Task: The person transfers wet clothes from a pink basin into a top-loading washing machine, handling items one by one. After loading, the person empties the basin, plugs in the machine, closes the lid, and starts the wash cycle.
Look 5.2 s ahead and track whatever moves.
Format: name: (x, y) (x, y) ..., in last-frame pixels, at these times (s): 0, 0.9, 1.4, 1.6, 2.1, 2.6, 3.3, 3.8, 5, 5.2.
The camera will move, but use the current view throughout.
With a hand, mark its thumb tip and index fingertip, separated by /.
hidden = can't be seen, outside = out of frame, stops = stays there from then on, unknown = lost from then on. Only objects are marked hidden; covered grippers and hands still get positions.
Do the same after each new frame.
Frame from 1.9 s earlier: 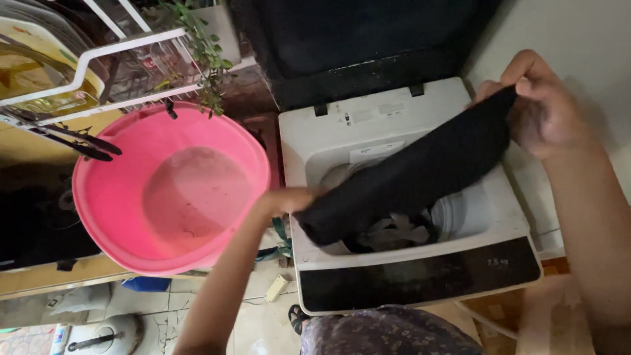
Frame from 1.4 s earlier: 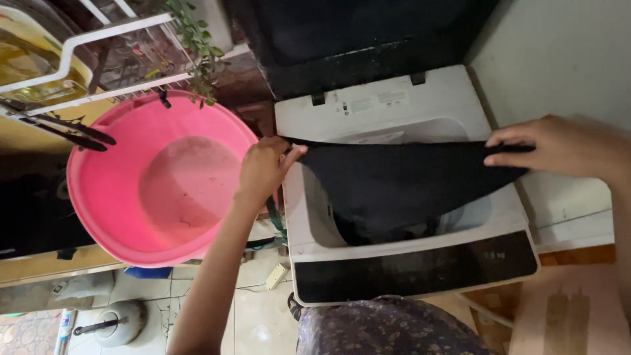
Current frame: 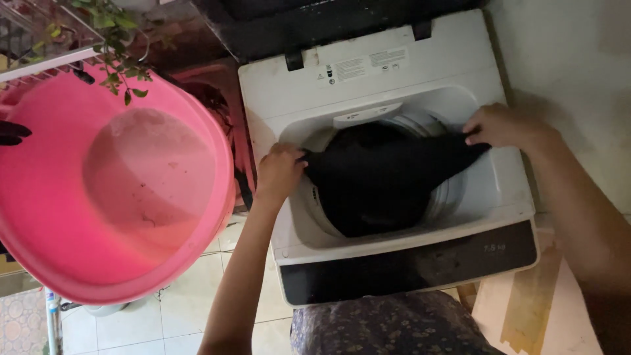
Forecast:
black garment: (385, 176) (359, 159) (354, 166) (357, 172) (360, 187) (360, 177) (333, 187) stops
pink plastic basin: (113, 182) (113, 182) (113, 182) (113, 182) (113, 182) (113, 182) (113, 182) (113, 182) (139, 245) (151, 264)
left hand: (305, 164)/(303, 159) (319, 187)/(316, 179) (316, 186)/(309, 187) (316, 184)/(309, 186) (320, 180)/(311, 185) (318, 182)/(309, 189) (320, 180)/(311, 186) (234, 236)/(239, 225) (55, 306)/(40, 280) (54, 344)/(39, 313)
right hand: (465, 142)/(463, 134) (384, 181)/(382, 169) (355, 216)/(354, 214) (343, 209)/(342, 210) (352, 231)/(340, 229) (374, 188)/(376, 179) (391, 178)/(399, 150) (295, 154)/(289, 144) (228, 205)/(241, 175) (253, 210)/(264, 185)

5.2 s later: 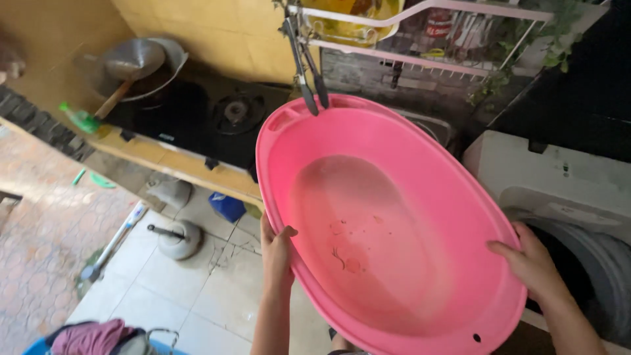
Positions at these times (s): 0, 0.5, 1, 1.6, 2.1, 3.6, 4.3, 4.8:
pink plastic basin: (387, 227) (418, 264) (378, 285) (230, 266) (94, 244) outside outside outside
left hand: (292, 234)/(278, 204) (312, 301)/(287, 263) outside/(253, 334) outside/(123, 344) (14, 338)/outside outside outside outside
right hand: (489, 242)/(495, 229) (529, 265)/(532, 248) (485, 259)/(485, 243) (323, 219)/(326, 204) (173, 190)/(179, 179) outside/(5, 186) (0, 160)/(11, 158) outside

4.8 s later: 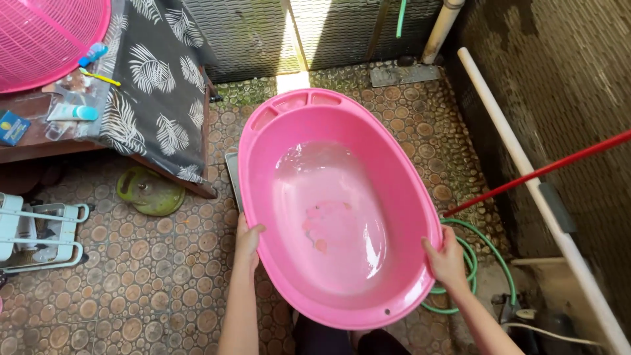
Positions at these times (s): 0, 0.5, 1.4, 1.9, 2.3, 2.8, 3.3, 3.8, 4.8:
pink plastic basin: (338, 209) (311, 189) (294, 185) (284, 166) (284, 166) hidden hidden hidden hidden
left hand: (265, 228)/(257, 208) (249, 205)/(246, 196) (250, 211)/(232, 193) (322, 220)/(336, 206) (347, 286)/(363, 289) outside outside outside outside
right hand: (424, 239)/(433, 231) (376, 225)/(386, 220) (356, 238)/(371, 219) (338, 285)/(341, 264) outside/(309, 354) outside outside outside outside

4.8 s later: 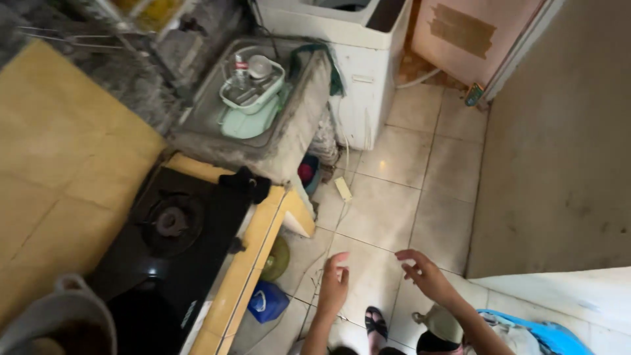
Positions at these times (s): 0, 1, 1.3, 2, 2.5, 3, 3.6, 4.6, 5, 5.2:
cream power strip: (342, 188) (342, 188) (342, 188) (342, 188) (342, 188) (342, 188) (342, 188) (328, 177) (330, 184) (344, 187)
left hand: (346, 269)/(347, 255) (336, 163)/(339, 157) (338, 158)/(339, 153) (366, 180)/(361, 173) (364, 185)/(357, 179) (370, 185)/(363, 182) (380, 168)/(374, 172) (366, 178)/(361, 181) (359, 174)/(355, 178) (361, 182)/(358, 186)
right hand: (404, 266)/(397, 258) (391, 186)/(388, 186) (388, 160)/(383, 163) (409, 142)/(407, 145) (381, 153)/(370, 155) (381, 152)/(373, 158) (371, 139)/(366, 144) (330, 180)/(324, 185) (335, 181)/(327, 187) (339, 188)/(331, 193)

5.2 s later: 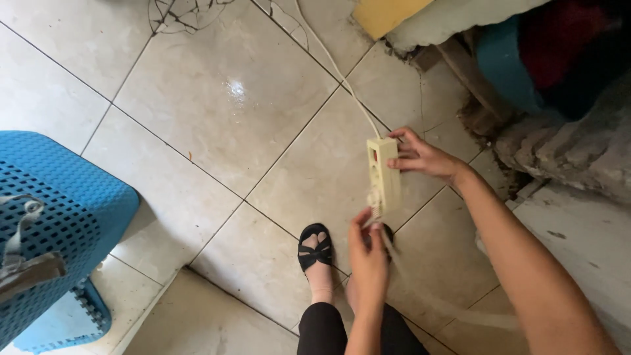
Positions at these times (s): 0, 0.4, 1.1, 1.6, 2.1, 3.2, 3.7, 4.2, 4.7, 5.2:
cream power strip: (384, 176) (361, 198) (322, 190) (320, 185) (369, 161) (360, 193) (360, 193) hidden hidden hidden
left hand: (374, 226)/(371, 211) (334, 227)/(341, 213) (321, 222)/(317, 215) (318, 225)/(304, 212) (367, 221)/(358, 211) (365, 310)/(366, 302) unknown
right hand: (390, 165)/(388, 141) (378, 177)/(360, 158) (303, 168)/(302, 158) (309, 158)/(307, 151) (359, 160)/(355, 134) (402, 335)/(388, 312) unknown

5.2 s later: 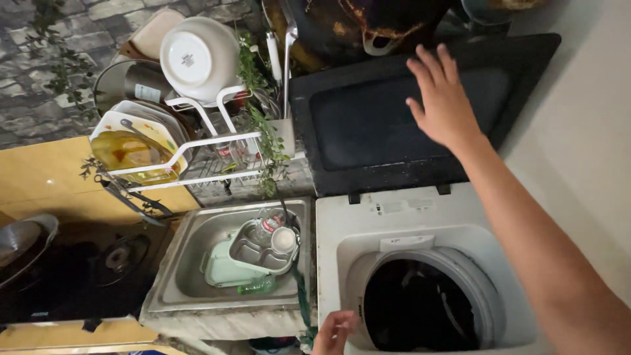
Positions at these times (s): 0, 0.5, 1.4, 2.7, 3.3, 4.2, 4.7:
black washing machine lid: (409, 118) (409, 121) (408, 119) (406, 151) (430, 218) (420, 268) (416, 276)
left hand: (343, 324)/(352, 314) (343, 303)/(345, 305) (285, 91)/(279, 88) (322, 170)/(324, 157) (382, 260)/(387, 249) outside outside
right hand: (410, 99)/(410, 62) (410, 68)/(407, 55) (405, 63)/(406, 51) (444, 122)/(429, 117) (466, 246)/(445, 238) outside/(431, 351) outside

